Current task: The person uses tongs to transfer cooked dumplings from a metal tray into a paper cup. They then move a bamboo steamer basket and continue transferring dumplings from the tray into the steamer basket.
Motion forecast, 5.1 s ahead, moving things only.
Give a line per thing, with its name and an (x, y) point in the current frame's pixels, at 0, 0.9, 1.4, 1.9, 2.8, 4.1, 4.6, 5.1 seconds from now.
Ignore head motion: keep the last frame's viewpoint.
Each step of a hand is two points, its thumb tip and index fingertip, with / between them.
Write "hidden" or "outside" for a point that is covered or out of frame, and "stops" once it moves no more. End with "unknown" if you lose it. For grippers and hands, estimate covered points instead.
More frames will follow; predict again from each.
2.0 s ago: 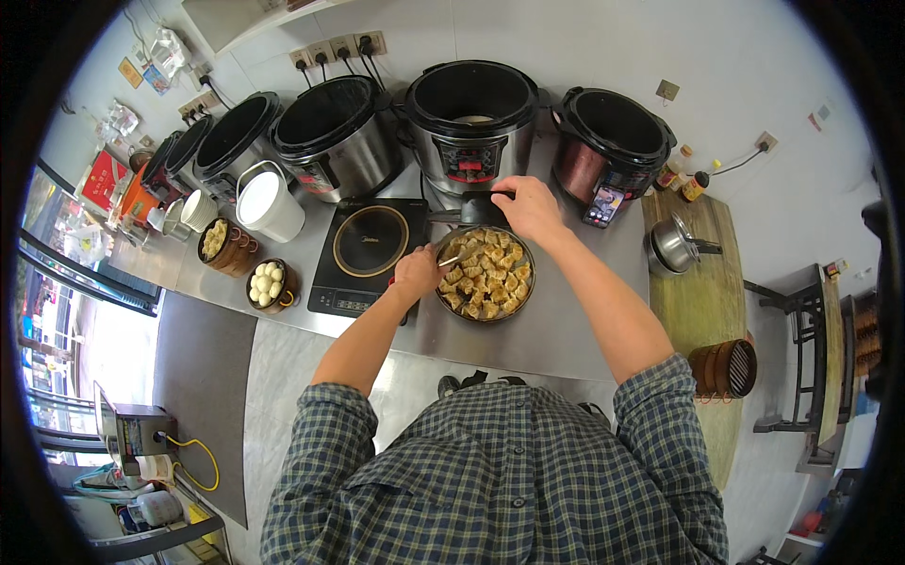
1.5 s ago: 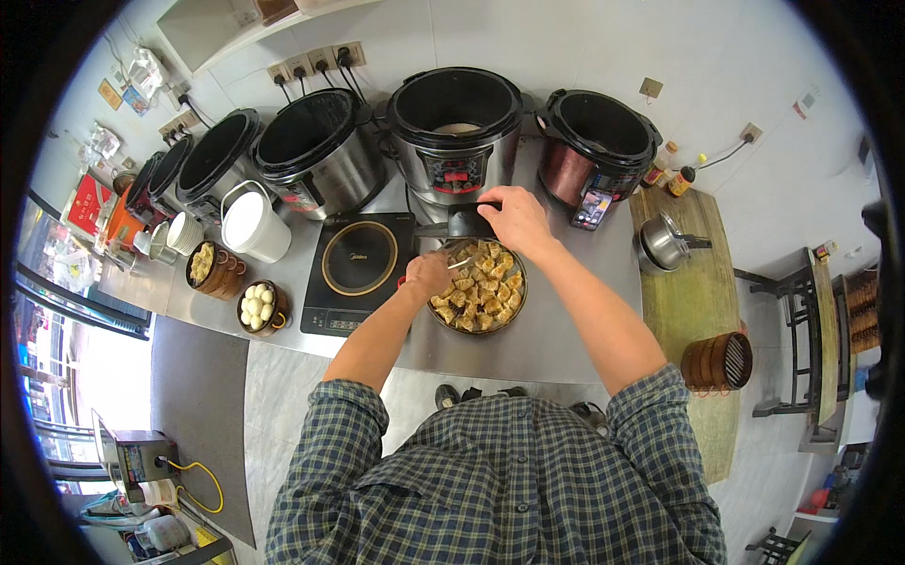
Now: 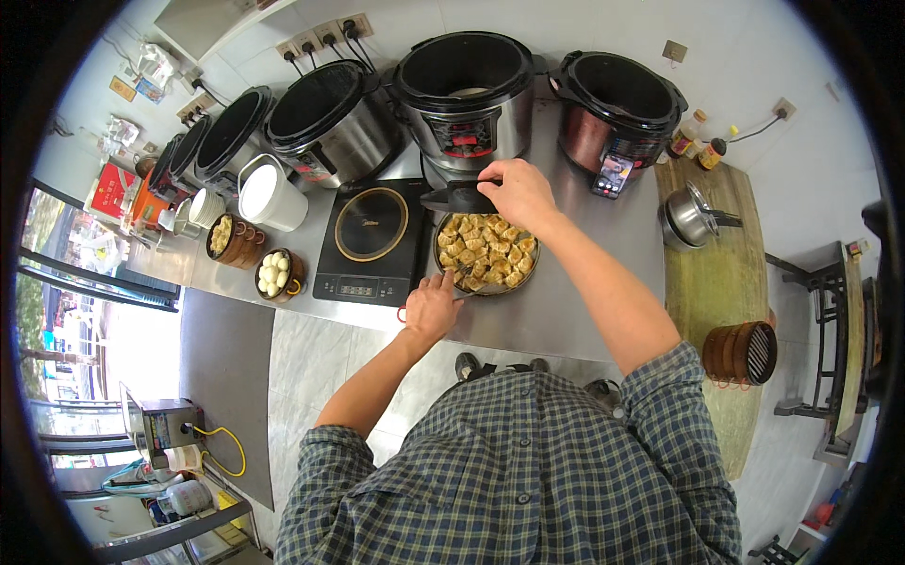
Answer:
red-handled metal tongs: (436, 298) (416, 350) (529, 323) (571, 306) stops
black hinged griddle lid: (465, 196) (480, 245) stops
left hand: (459, 303)/(449, 271) (423, 374)/(401, 352) (535, 341)/(524, 303) (573, 330)/(571, 304) (272, 408)/(274, 413) (157, 342)/(161, 346) (143, 272)/(142, 269) (145, 238)/(142, 228)
right hand: (483, 186)/(485, 180) (518, 238)/(518, 243) (597, 218)/(592, 217) (625, 298)/(618, 298) (241, 366)/(240, 363) (124, 245)/(124, 240) (129, 208)/(132, 203) (133, 212)/(139, 198)

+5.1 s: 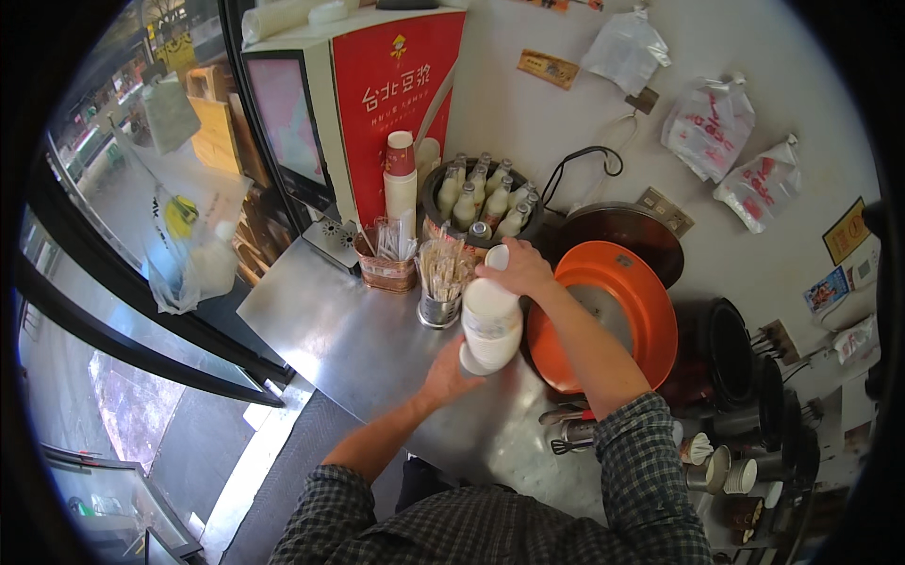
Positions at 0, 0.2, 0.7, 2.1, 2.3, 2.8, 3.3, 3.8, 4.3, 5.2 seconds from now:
black hinged griddle lid: (778, 511) (778, 511) (778, 511) (778, 511) (778, 511) (778, 511) (778, 511) (778, 511) (779, 511) (799, 485)
wide white paper cup: hidden hidden hidden outside outside outside outside (771, 548) (770, 533) (769, 536)
stack of wide white paper cups: (489, 326) (518, 345) (522, 350) hidden hidden hidden hidden hidden hidden hidden
stack of paper cups with red-printed top: (495, 268) (492, 290) (493, 285) hidden hidden hidden hidden hidden hidden hidden
left hand: (480, 379)/(464, 333) (498, 393)/(474, 344) (504, 392)/(483, 340) outside outside outside outside (770, 529)/(772, 524) (773, 529)/(772, 527) (808, 486)/(809, 483)
right hand: (480, 272)/(507, 245) (485, 275)/(510, 245) (503, 272)/(515, 230) outside outside outside outside (771, 553)/(768, 552) (771, 536)/(768, 534) (772, 543)/(769, 542)

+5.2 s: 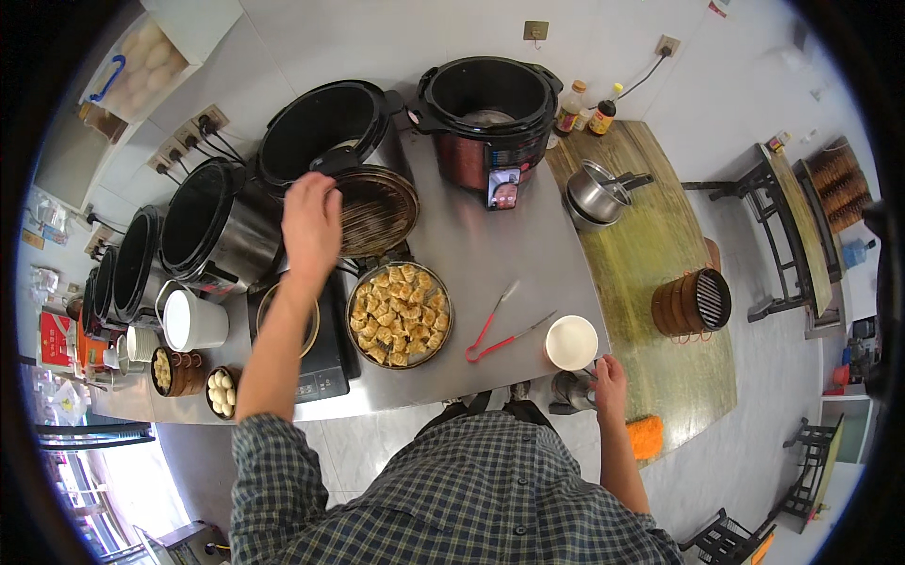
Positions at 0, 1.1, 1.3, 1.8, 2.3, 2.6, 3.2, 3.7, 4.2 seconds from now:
red-handled metal tongs: (503, 326) (345, 380) (343, 370) (328, 352) (345, 318) (340, 313) (348, 315) (357, 328) (444, 339)
wide white paper cup: (571, 343) (490, 322) (488, 322) (487, 313) (483, 309) (473, 303) (478, 314) (480, 325) (475, 324)
left hand: (342, 200)/(338, 191) (350, 389)/(357, 411) (348, 382)/(348, 397) (337, 365)/(322, 369) (344, 327)/(344, 335) (341, 318)/(343, 326) (344, 330)/(341, 327) (353, 346)/(341, 333) (428, 363)/(416, 355)
right hand: (600, 360)/(602, 355) (512, 314)/(512, 299) (510, 312)/(511, 297) (509, 306)/(510, 292) (509, 303)/(511, 290) (500, 294)/(502, 280) (503, 302)/(503, 290) (499, 315)/(500, 304) (492, 314)/(493, 304)

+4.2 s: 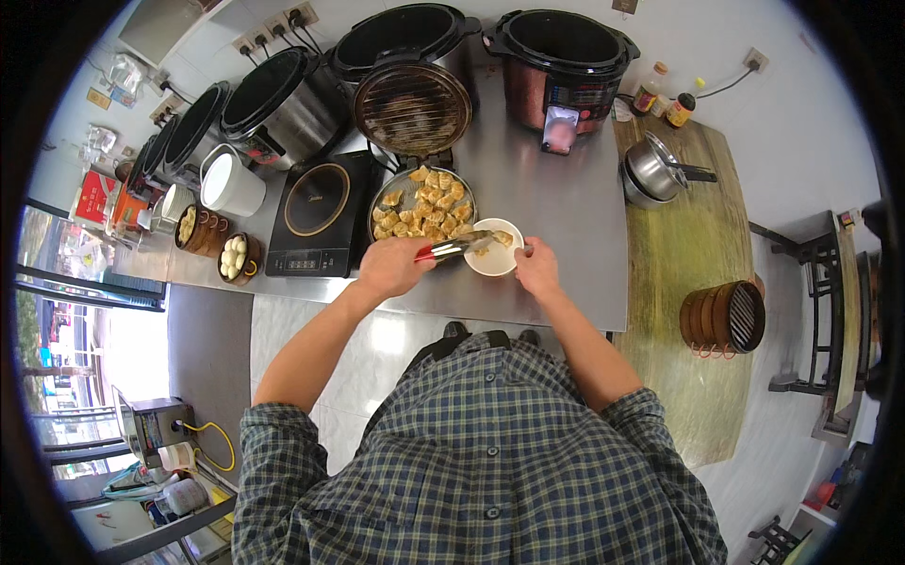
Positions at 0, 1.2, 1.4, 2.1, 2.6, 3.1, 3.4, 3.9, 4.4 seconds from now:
red-handled metal tongs: (455, 246) (405, 291) (409, 289) (392, 285) (363, 255) (332, 256) (352, 221) (397, 183) (419, 186)
wide white paper cup: (493, 247) (495, 247) (495, 247) (495, 247) (495, 246) (479, 288) (483, 281) (497, 244) (488, 216)
left hand: (431, 263)/(423, 253) (394, 323)/(382, 296) (395, 321)/(385, 292) (386, 317)/(371, 292) (359, 279)/(348, 275) (325, 272)/(321, 281) (347, 229)/(343, 243) (390, 190)/(382, 202) (407, 196)/(403, 191)
right hand: (516, 251)/(521, 243) (544, 151)/(583, 149) (544, 154)/(585, 150) (557, 188)/(593, 184) (513, 248)/(529, 255) (512, 281)/(517, 281) (519, 268)/(519, 273) (532, 236)/(532, 243) (521, 212)/(530, 219)

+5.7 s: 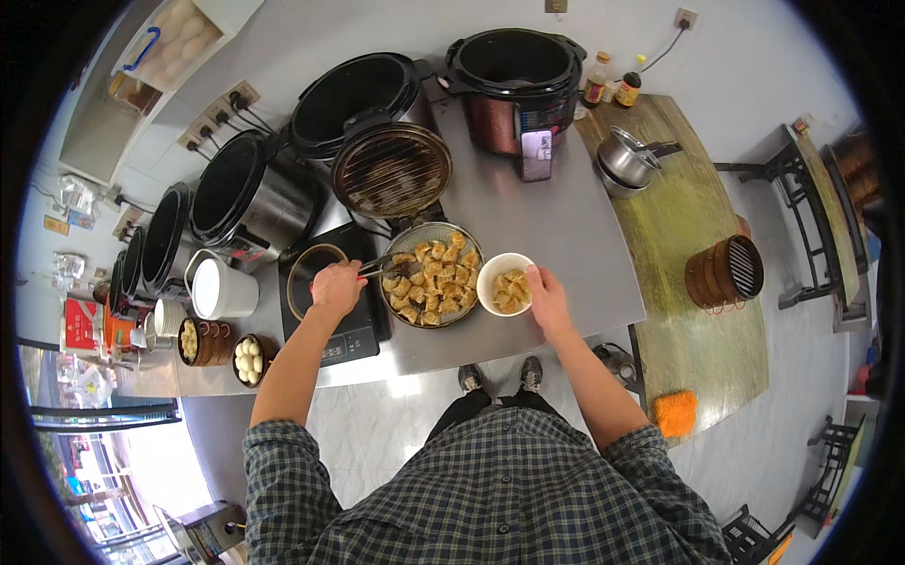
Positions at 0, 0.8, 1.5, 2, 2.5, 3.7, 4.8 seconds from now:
red-handled metal tongs: (376, 266) (375, 279) (405, 265) (397, 266) (370, 277) (363, 278) (371, 325)
wide white paper cup: (508, 284) (500, 289) (505, 290) (487, 280) (482, 277) (497, 295) (511, 288)
left hand: (365, 282)/(354, 273) (371, 293)/(362, 293) (399, 271)/(394, 278) (389, 282)/(383, 274) (366, 296)/(352, 283) (352, 294)/(346, 281) (370, 343)/(360, 318)
right hand: (530, 266)/(529, 268) (522, 270)/(521, 270) (528, 273)/(529, 275) (505, 260)/(510, 266) (507, 256)/(504, 259) (518, 278)/(518, 280) (536, 271)/(528, 274)

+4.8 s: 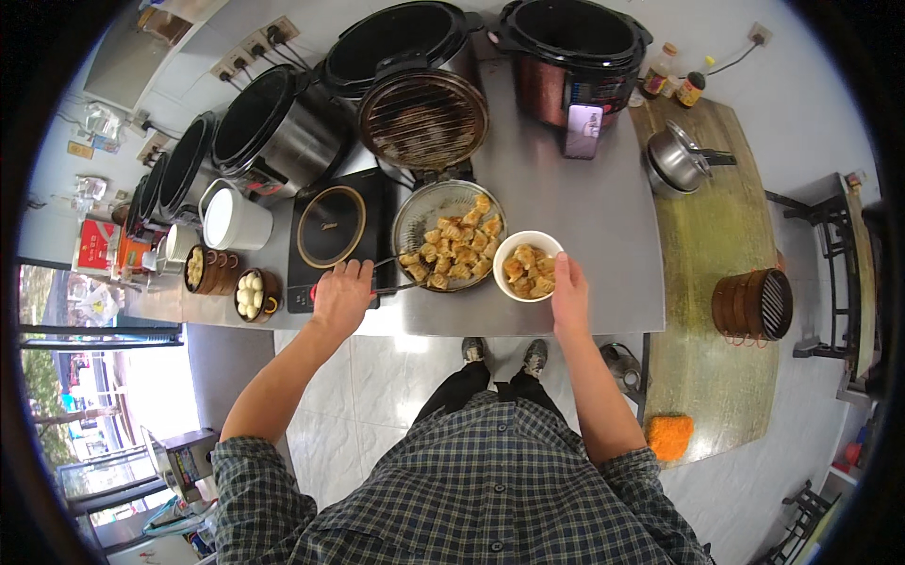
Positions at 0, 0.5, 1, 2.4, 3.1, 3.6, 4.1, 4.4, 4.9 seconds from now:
red-handled metal tongs: (375, 277) (371, 265) (379, 280) (439, 250) (439, 243) (372, 257) (383, 267) (379, 268) (493, 261)
wide white paper cup: (529, 266) (529, 267) (536, 267) (528, 262) (505, 255) (551, 262) stops
left hand: (370, 296)/(364, 268) (369, 289)/(358, 258) (375, 297)/(359, 287) (435, 259)/(430, 266) (424, 266)/(410, 246) (369, 275)/(356, 253) (377, 281)/(368, 264) (375, 283)/(367, 270) (475, 283)/(466, 260)
right hand: (560, 253)/(551, 255) (562, 255)/(554, 256) (569, 255)/(559, 255) (559, 247)/(556, 251) (536, 236)/(533, 241) (583, 252)/(571, 253) (581, 263)/(575, 264) (593, 277)/(585, 274) (596, 287)/(589, 286)

